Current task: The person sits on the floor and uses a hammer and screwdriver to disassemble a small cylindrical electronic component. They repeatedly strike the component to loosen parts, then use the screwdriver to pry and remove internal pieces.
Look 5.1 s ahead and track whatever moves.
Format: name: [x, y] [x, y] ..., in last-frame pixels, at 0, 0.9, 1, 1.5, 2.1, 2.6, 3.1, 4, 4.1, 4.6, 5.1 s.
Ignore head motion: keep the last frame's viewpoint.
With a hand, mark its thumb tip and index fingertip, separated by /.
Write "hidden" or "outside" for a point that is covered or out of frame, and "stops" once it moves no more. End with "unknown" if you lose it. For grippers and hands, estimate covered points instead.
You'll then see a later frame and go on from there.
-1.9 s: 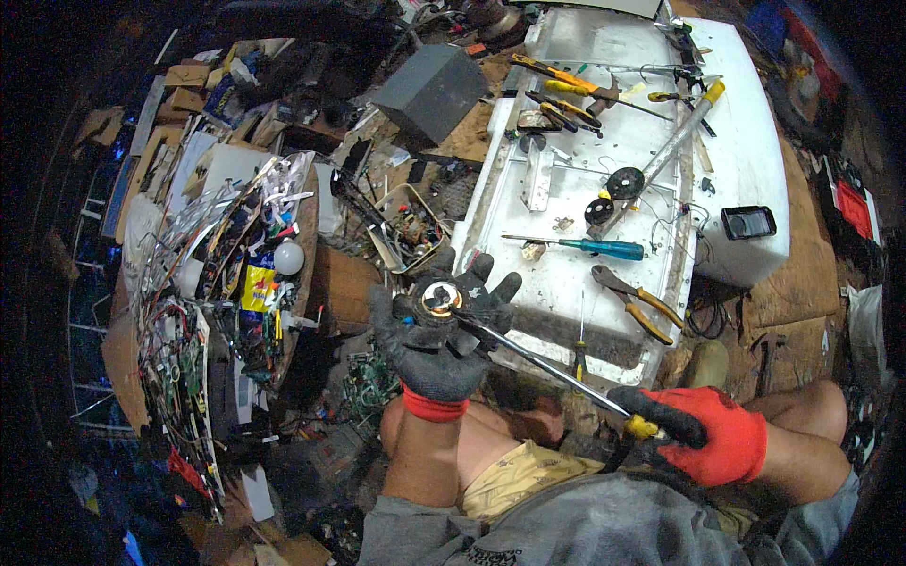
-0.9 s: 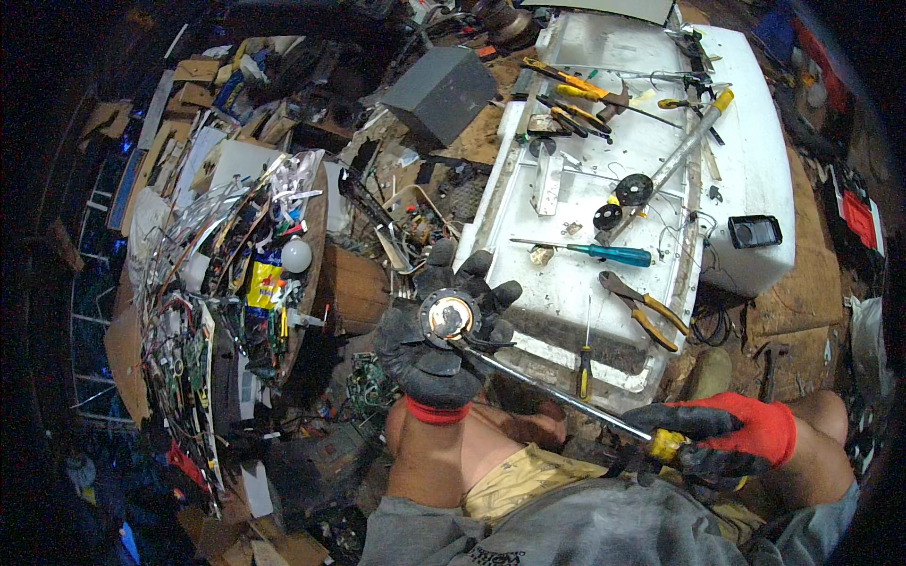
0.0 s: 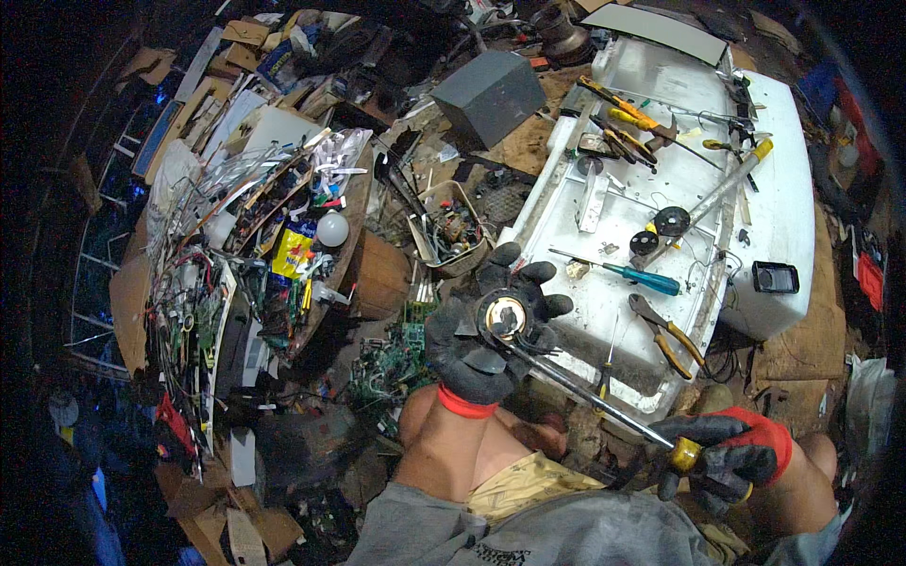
small black fan with copper-coil motor: [504, 318] [487, 299] [483, 300] [485, 299] [477, 299] [512, 307] [467, 284] [475, 273] [467, 277] [526, 290] [595, 328]
long screwdriver with black and yellow handle: [637, 427] [602, 427] [600, 426] [597, 417] [594, 420] [673, 291] [642, 306] [666, 296] stops
left hand: [449, 295]/[512, 246] [485, 304]/[468, 271] [483, 305]/[467, 275] [468, 309]/[479, 281] [471, 307]/[474, 283] [487, 311]/[503, 266] [416, 282]/[466, 242] [436, 261]/[464, 226] [442, 264]/[470, 234] [492, 279]/[542, 241] [557, 317]/[604, 242]
right hand: [708, 459]/[668, 435] [648, 493]/[640, 449] [644, 494]/[636, 449] [634, 491]/[628, 440] [634, 482]/[624, 437] [698, 381]/[695, 332] [668, 367]/[668, 322] [641, 333]/[639, 309] [736, 350]/[746, 311] unknown

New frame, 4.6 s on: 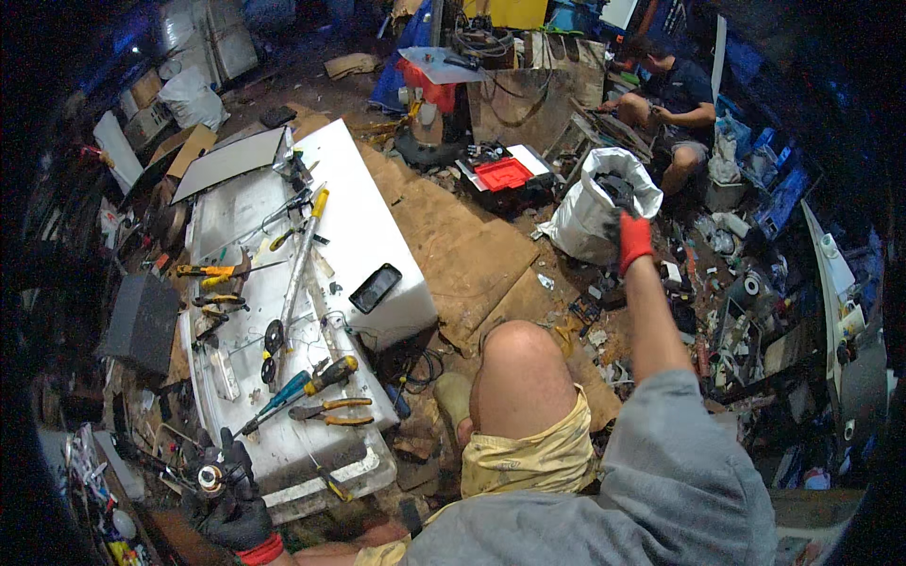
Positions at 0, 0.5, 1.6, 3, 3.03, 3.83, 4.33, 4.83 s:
small black fan with copper-coil motor: [211, 478] [236, 473] [260, 499] [261, 462] [262, 462] [266, 458] [274, 456] [245, 485]
left hand: [189, 488]/[195, 442] [208, 487]/[206, 419] [233, 504]/[219, 444] [254, 486]/[229, 441] [257, 481]/[231, 440] [266, 475]/[239, 455] [254, 471]/[242, 452] [206, 497]/[217, 450]
right hand: [623, 207]/[619, 204] [305, 466]/[246, 411] [316, 510]/[291, 491] [284, 443]/[287, 454] [284, 441]/[287, 452] [283, 438]/[272, 445] [287, 454]/[281, 457] [318, 481]/[308, 466]

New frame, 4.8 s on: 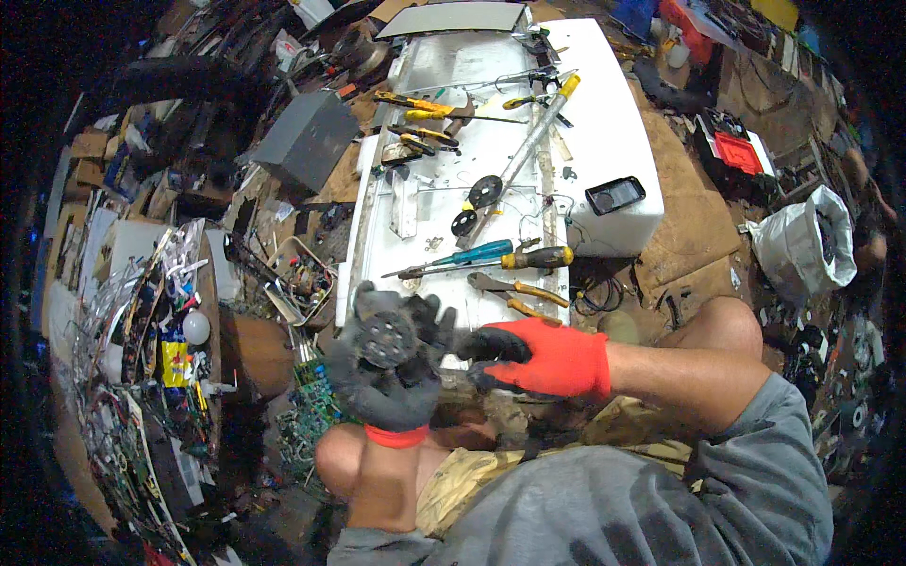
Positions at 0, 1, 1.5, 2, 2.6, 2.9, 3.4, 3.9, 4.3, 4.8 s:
small black fan with copper-coil motor: [386, 341] [305, 344] [377, 312] [375, 299] [368, 314] [368, 310] [359, 313] [363, 309] [364, 314] [369, 316]
claw hammer: [674, 310] [674, 310] [736, 293] [850, 254] [492, 306] [603, 293] [491, 318] [615, 301] [642, 318] [539, 257]
left hand: [328, 341]/[367, 288] [264, 345]/[297, 296] [325, 303]/[360, 251] [309, 299]/[347, 250] [305, 305]/[348, 265] [299, 299]/[337, 263] [301, 304]/[340, 274] [297, 299]/[334, 264] [295, 305]/[328, 276] [297, 315]/[338, 307]
right hand: [485, 370]/[475, 346] [714, 281]/[726, 275] [685, 344]/[694, 342] [767, 364]/[764, 325] [535, 428]/[536, 385] [545, 417]/[541, 382] [534, 412]/[531, 372] [537, 427]/[537, 392] [530, 428]/[532, 378] [547, 363]/[554, 329]

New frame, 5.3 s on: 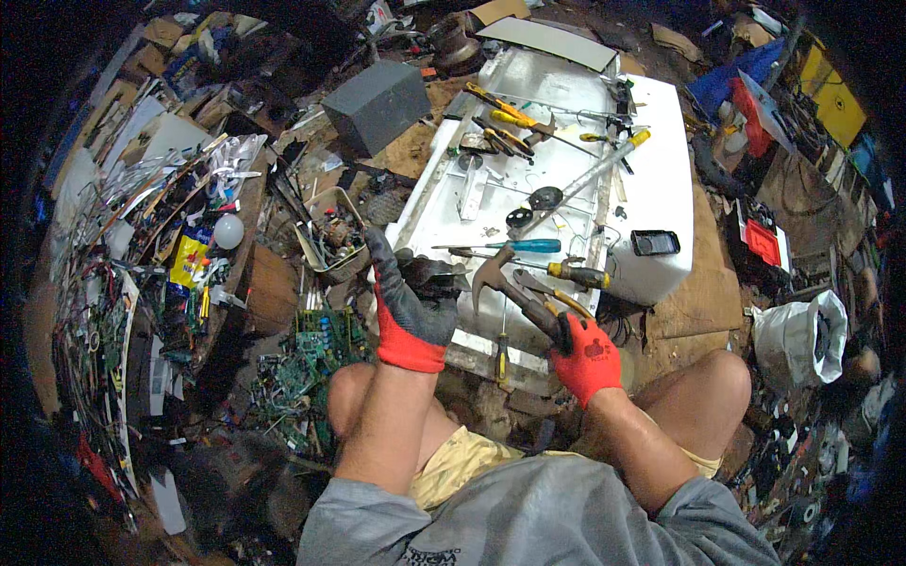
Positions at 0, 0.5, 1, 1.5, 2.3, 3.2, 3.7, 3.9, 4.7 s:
small black fan with copper-coil motor: [437, 282] [517, 320] [536, 325] [535, 302] [420, 270] [434, 263] [422, 248] [429, 255] [432, 255]
claw hammer: [527, 303] [512, 272] [512, 272] [512, 272] [529, 305] [507, 304] [609, 284] [528, 299] [551, 285]
left hand: [373, 241]/[407, 266] [508, 282]/[532, 272] [511, 296]/[531, 292] [542, 311]/[530, 266] [376, 260]/[414, 225] [380, 243]/[415, 211] [378, 241]/[405, 208] [386, 239]/[420, 206] [382, 240]/[401, 209]
right hand: [556, 354]/[569, 316] [542, 350]/[543, 310] [569, 344]/[550, 323] [560, 345]/[571, 299] [556, 361]/[570, 315] [531, 393]/[534, 349] [552, 387]/[557, 366] [533, 394]/[540, 352] [538, 390]/[544, 369]

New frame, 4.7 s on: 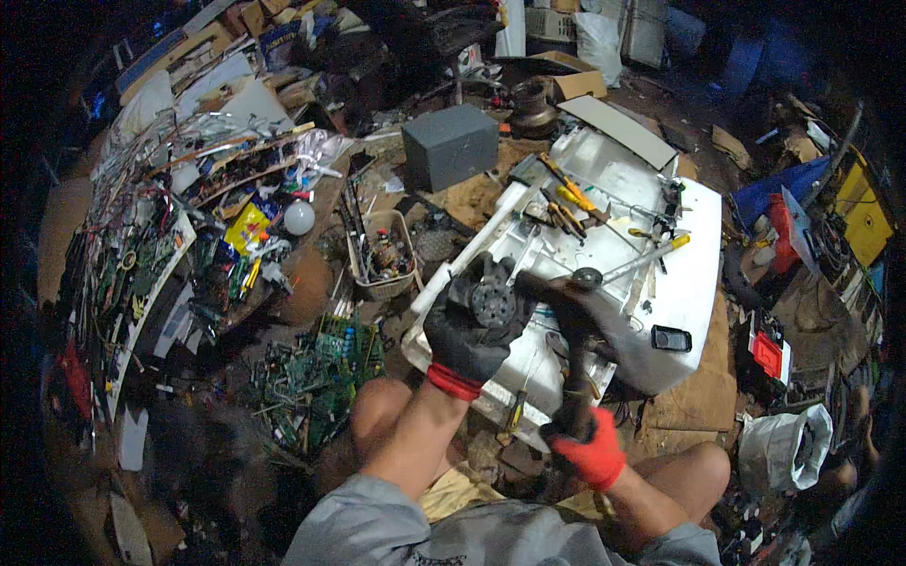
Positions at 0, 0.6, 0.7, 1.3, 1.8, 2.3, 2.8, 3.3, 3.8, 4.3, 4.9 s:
small black fan with copper-coil motor: [491, 303] [481, 300] [486, 301] [479, 294] [477, 303] [488, 303] [485, 305] [478, 302] [466, 300] [481, 298] [471, 305]
claw hammer: [580, 354] [539, 363] [565, 355] [535, 368] [573, 370] [590, 385] [558, 368] [617, 393] [534, 361] [627, 381] [559, 360]
left hand: [451, 277]/[477, 256] [447, 278]/[475, 259] [447, 277]/[471, 257] [447, 280]/[470, 260] [436, 278]/[459, 267] [448, 276]/[472, 259] [451, 277]/[476, 264] [445, 278]/[468, 262] [449, 282]/[469, 270] [448, 277]/[466, 264] [435, 278]/[452, 270]

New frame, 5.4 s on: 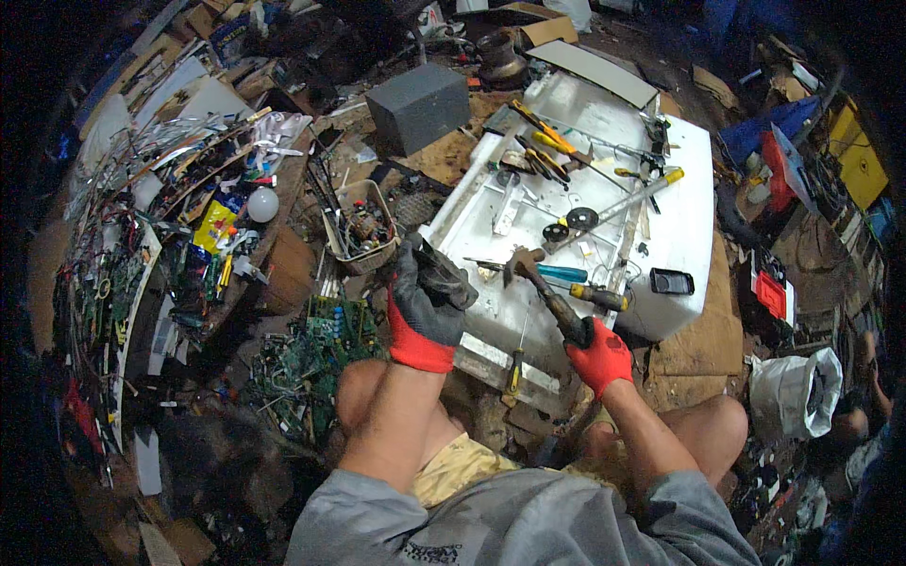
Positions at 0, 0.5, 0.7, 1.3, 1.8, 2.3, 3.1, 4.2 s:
small black fan with copper-coil motor: [446, 277] [540, 335] [568, 331] [570, 341] [559, 347] [556, 352] [570, 340] [416, 267]
left hand: [399, 248]/[424, 262] [525, 305]/[540, 303] [546, 343]/[547, 295] [555, 365]/[566, 318] [537, 337]/[544, 319] [546, 317]/[553, 331] [578, 393]/[554, 295] [366, 260]/[410, 236]
right hand: [570, 347]/[585, 330] [548, 359]/[549, 301] [582, 355]/[565, 306] [577, 373]/[572, 312] [563, 365]/[558, 313] [561, 376]/[552, 319] [602, 334]/[564, 316] [603, 333]/[610, 302]

